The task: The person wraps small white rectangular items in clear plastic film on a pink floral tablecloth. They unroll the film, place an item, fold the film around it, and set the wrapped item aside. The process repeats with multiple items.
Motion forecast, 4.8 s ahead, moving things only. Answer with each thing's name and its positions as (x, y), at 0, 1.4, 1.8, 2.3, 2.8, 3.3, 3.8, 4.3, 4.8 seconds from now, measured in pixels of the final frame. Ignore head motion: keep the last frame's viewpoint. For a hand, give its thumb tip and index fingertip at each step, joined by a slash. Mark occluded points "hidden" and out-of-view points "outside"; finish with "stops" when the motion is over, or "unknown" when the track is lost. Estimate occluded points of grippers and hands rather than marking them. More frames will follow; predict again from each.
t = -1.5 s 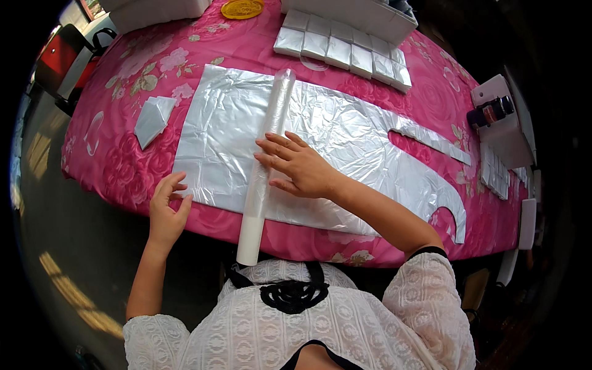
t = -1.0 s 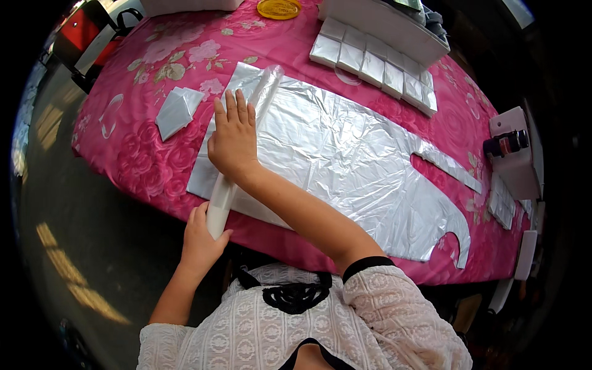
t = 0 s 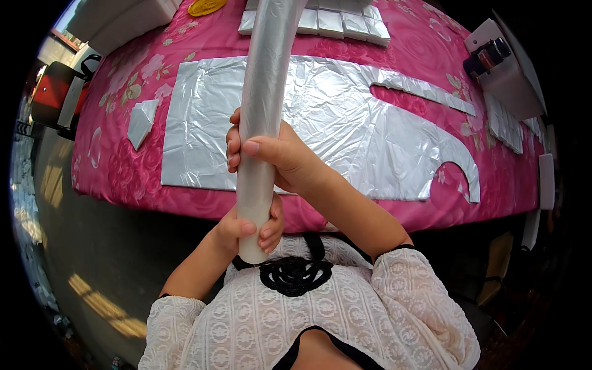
white roller tube: (260, 125) (272, 194) (280, 216) (307, 149) (319, 144) (337, 155) (308, 76) stops
thin plastic apron: (265, 79) (321, 137) (341, 128) (321, 119) (317, 121) (318, 133) (314, 141) (314, 142) (316, 167)
left hand: (246, 230)/(278, 212) (226, 262)/(242, 259) (210, 242)/(219, 227) (297, 212)/(310, 169) (314, 233)/(317, 184) (312, 225)/(320, 180) (303, 225)/(322, 190) (294, 210)/(313, 200) (296, 171)/(308, 150)
right hand: (248, 142)/(233, 118) (364, 83)/(364, 88) (385, 78)/(384, 82) (345, 76)/(347, 81) (340, 160)/(334, 133) (365, 160)/(352, 138) (325, 84)/(310, 67) (333, 177)/(308, 159) (330, 162)/(324, 154)

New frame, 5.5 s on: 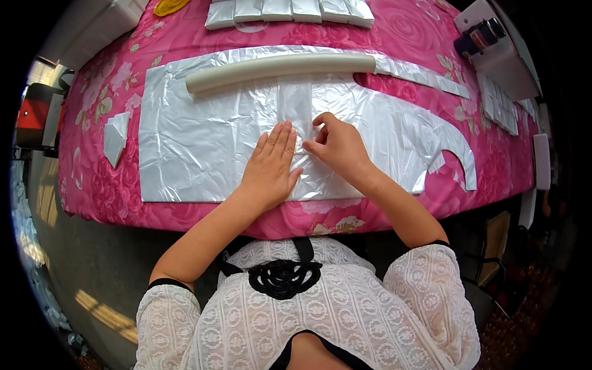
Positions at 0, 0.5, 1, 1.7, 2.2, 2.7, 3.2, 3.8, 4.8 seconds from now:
thin plastic apron: (300, 132) (300, 129) (298, 158) (304, 139) (299, 134) (243, 198) (217, 228) (128, 135) hidden
small stack of folded plastic aprons: (116, 138) (116, 138) (116, 138) (116, 138) (116, 138) (116, 138) (116, 138) (137, 135) (171, 155)
left hand: (297, 169)/(293, 130) (281, 146)/(292, 120) (281, 177)/(285, 154) (312, 158)/(303, 114) (310, 166)/(286, 114) (239, 230)/(251, 231) (216, 230)/(218, 225) (144, 161)/(147, 154) (178, 158)/(160, 143)
right hand: (309, 142)/(317, 122) (318, 132)/(298, 117) (315, 160)/(311, 155) (309, 135)/(317, 147) (311, 143)/(313, 122) (224, 207)/(216, 175) (215, 218)/(203, 215) (136, 135)/(118, 128) (185, 167)/(173, 138)

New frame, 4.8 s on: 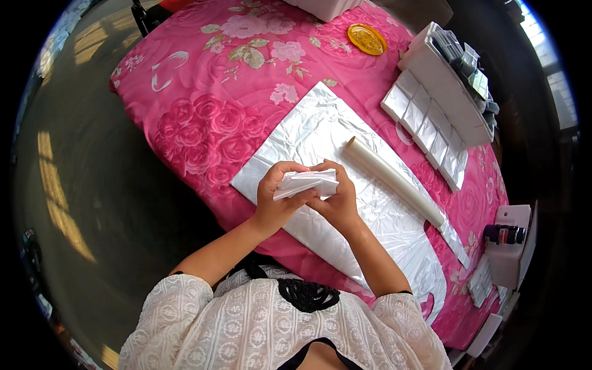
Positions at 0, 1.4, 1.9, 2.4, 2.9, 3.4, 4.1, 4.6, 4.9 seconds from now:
white roller tube: (398, 183) (398, 183) (398, 183) (398, 183) (398, 183) (398, 183) (406, 190) (395, 237) (396, 252)
small stack of folded plastic aprons: (305, 184) (353, 107) (378, 67) (380, 67) (383, 67) (387, 68) (392, 71) stops
left hand: (315, 196)/(299, 162) (345, 110)/(348, 99) (375, 67)/(375, 66) (379, 66)/(374, 56) (374, 77)/(380, 52) (385, 80)/(385, 61) (358, 134)/(370, 107) (370, 258)/(394, 232) (370, 271)/(392, 253)
right hand: (301, 197)/(315, 171) (323, 211)/(335, 191) (320, 215)/(328, 196) (319, 215)/(324, 198) (319, 216)/(324, 199) (321, 212)/(325, 198) (397, 206)/(416, 190) (378, 263)/(392, 246) (425, 272)/(437, 269)

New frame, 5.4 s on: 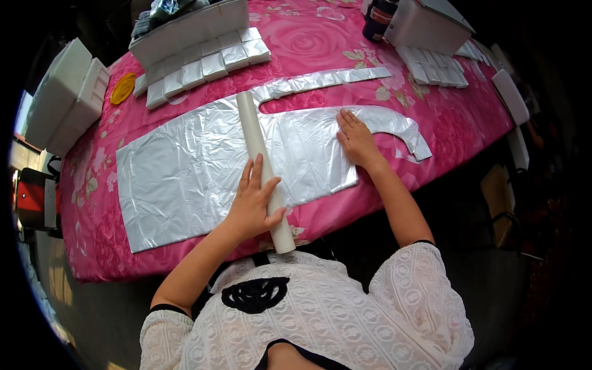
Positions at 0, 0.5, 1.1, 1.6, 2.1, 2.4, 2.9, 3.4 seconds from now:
thin plastic apron: (285, 155) (283, 155) (228, 177) (199, 175) (189, 176) (189, 174) (193, 170) (169, 178)
left hand: (279, 211)/(277, 180) (282, 210)/(280, 180) (208, 179)/(212, 179) (141, 186)/(139, 173) (259, 184)/(250, 154) stops
right hand: (340, 134)/(341, 116) (387, 126)/(392, 125) (245, 235)/(244, 216) (273, 238)/(292, 231) (275, 212)/(291, 212) (251, 108)/(255, 112) (148, 195)/(148, 166) (264, 173)/(251, 155)

